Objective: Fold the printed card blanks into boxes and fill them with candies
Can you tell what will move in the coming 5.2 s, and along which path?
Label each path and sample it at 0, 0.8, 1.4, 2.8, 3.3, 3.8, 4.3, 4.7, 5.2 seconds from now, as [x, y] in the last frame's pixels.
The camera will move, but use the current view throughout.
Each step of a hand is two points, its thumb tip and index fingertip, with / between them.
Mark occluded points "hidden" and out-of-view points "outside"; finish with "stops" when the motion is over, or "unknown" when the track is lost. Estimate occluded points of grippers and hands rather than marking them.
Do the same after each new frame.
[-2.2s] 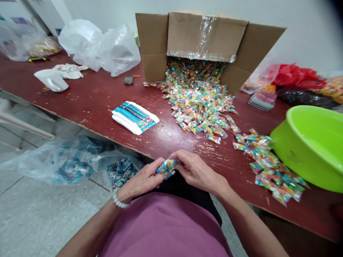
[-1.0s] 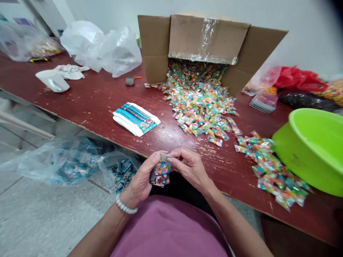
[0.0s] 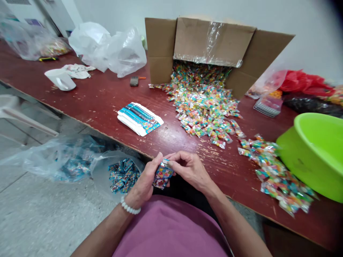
blue printed card box: [162, 175] [149, 175] [121, 173] hidden hidden hidden hidden hidden hidden
blue printed card box: [150, 125] [150, 125] [150, 125] [158, 170] [156, 167] [162, 159] [161, 173] [159, 176] [159, 169]
left hand: [163, 154]/[175, 156] [144, 157]/[155, 157] [124, 171]/[122, 164] [161, 176]/[174, 178] [170, 169]/[170, 169] [165, 161]/[155, 145] [165, 161]/[166, 160] [154, 155]/[172, 162] [159, 150]/[174, 156]
right hand: [167, 162]/[167, 167] [151, 181]/[146, 162] [141, 175]/[138, 153] [164, 149]/[160, 145] [162, 159]/[159, 147] [167, 151]/[169, 141] [167, 157]/[167, 150] [166, 160]/[166, 157] [163, 155]/[163, 156]

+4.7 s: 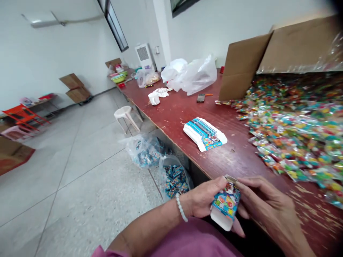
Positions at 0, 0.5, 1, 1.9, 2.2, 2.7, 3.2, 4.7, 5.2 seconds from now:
blue printed card box: [226, 203] [229, 195] [229, 195] [245, 192] [244, 191] [257, 213] [251, 210] [186, 177] hidden
clear packet of colorful candy: hidden hidden hidden [321, 202] [274, 200] [267, 204] hidden hidden hidden
left hand: [223, 176]/[243, 194] [232, 174]/[247, 188] [230, 170]/[240, 174] [243, 185]/[232, 176] [243, 187]/[230, 176] [263, 226]/[266, 213] [254, 187]/[263, 206] [187, 164]/[191, 167] [215, 148]/[208, 136]
right hand: [239, 188]/[237, 184] [238, 182]/[235, 182] [240, 187]/[232, 182] [326, 204]/[338, 207] [292, 208]/[293, 205] [281, 202]/[280, 191] [272, 202]/[270, 192] [246, 202]/[243, 188] [249, 199]/[244, 193]

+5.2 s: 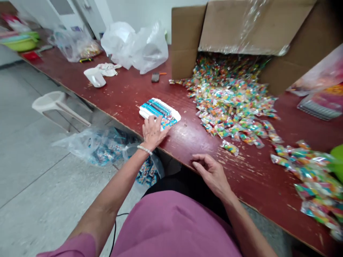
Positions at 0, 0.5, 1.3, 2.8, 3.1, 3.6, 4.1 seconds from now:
blue printed card box: [168, 122] [170, 119] [181, 138] [203, 164] [201, 173] [200, 174] [198, 174]
left hand: [169, 127]/[162, 117] [171, 124]/[163, 117] [180, 136]/[175, 140] [199, 162]/[188, 144] [198, 165]/[194, 156] [200, 164]/[194, 152] [195, 153]/[203, 169]
right hand: [195, 162]/[192, 158] [195, 162]/[192, 158] [200, 141]/[202, 135] [205, 152]/[209, 144] [206, 156]/[205, 160] [204, 160]/[204, 150] [203, 159]/[202, 163]

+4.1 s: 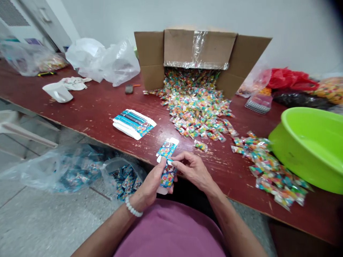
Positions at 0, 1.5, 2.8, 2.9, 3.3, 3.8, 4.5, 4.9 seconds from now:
blue printed card box: [167, 176] [167, 171] [177, 176] [178, 175] [175, 177] [170, 180] [168, 177] [169, 183]
clear packet of colorful candy: [200, 146] [199, 147] [183, 167] [183, 167] hidden hidden hidden hidden
left hand: [167, 157]/[177, 171] [173, 166]/[168, 152] [184, 180]/[184, 172] [186, 181]/[187, 174] [180, 165]/[186, 168] [172, 158]/[183, 167] [169, 158]/[178, 170] [171, 162]/[176, 170]
right hand: [173, 162]/[174, 165] [199, 147]/[202, 148] [186, 165]/[183, 160] [186, 165]/[184, 158] [184, 162]/[182, 154] [175, 166]/[173, 169] [171, 166]/[173, 168] [170, 175]/[169, 171]

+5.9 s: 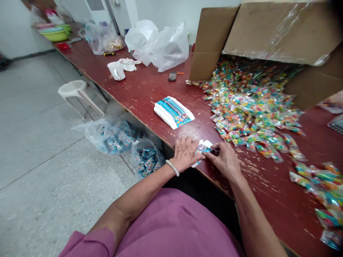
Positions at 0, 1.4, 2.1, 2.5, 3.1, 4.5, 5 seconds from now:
blue printed card box: [202, 151] [209, 167] [215, 165] [212, 173] [208, 176] [195, 155] [208, 159]
clear packet of colorful candy: hidden hidden hidden hidden hidden [255, 136] [226, 156]
left hand: [205, 157]/[198, 144] [224, 186]/[217, 180] [217, 167]/[206, 145] [216, 166]/[216, 157] [213, 155]/[218, 170] [203, 151]/[198, 140] [206, 161]/[198, 148]
right hand: [206, 151]/[211, 150] [228, 161]/[231, 156] [226, 158]/[228, 148] [223, 158]/[220, 160] [221, 162]/[218, 162] [253, 133]/[253, 132] [235, 153]/[234, 154]

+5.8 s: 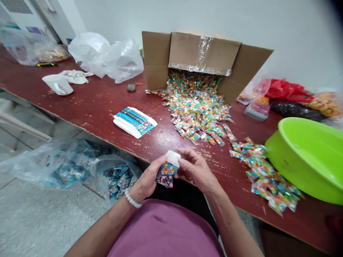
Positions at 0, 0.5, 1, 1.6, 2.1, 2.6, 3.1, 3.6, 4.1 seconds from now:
blue printed card box: [167, 172] [165, 176] [164, 175] [128, 164] hidden hidden hidden hidden hidden
blue printed card box: hidden hidden hidden [143, 129] [143, 129] [145, 127] [163, 168] [162, 165] [165, 163]
left hand: [168, 155]/[176, 164] [167, 154]/[177, 164] [163, 152]/[176, 165] [126, 158]/[130, 153] [140, 138]/[135, 127] [145, 132]/[140, 125] [169, 178]/[172, 174] [177, 176]/[172, 178] [168, 166]/[161, 151]
right hand: [179, 159]/[178, 152] [174, 167]/[169, 166] [170, 163]/[168, 164] [166, 175]/[164, 164] [167, 174]/[165, 169] [168, 171]/[165, 169] [173, 157]/[172, 153] [161, 168]/[162, 155] [170, 158]/[175, 146]

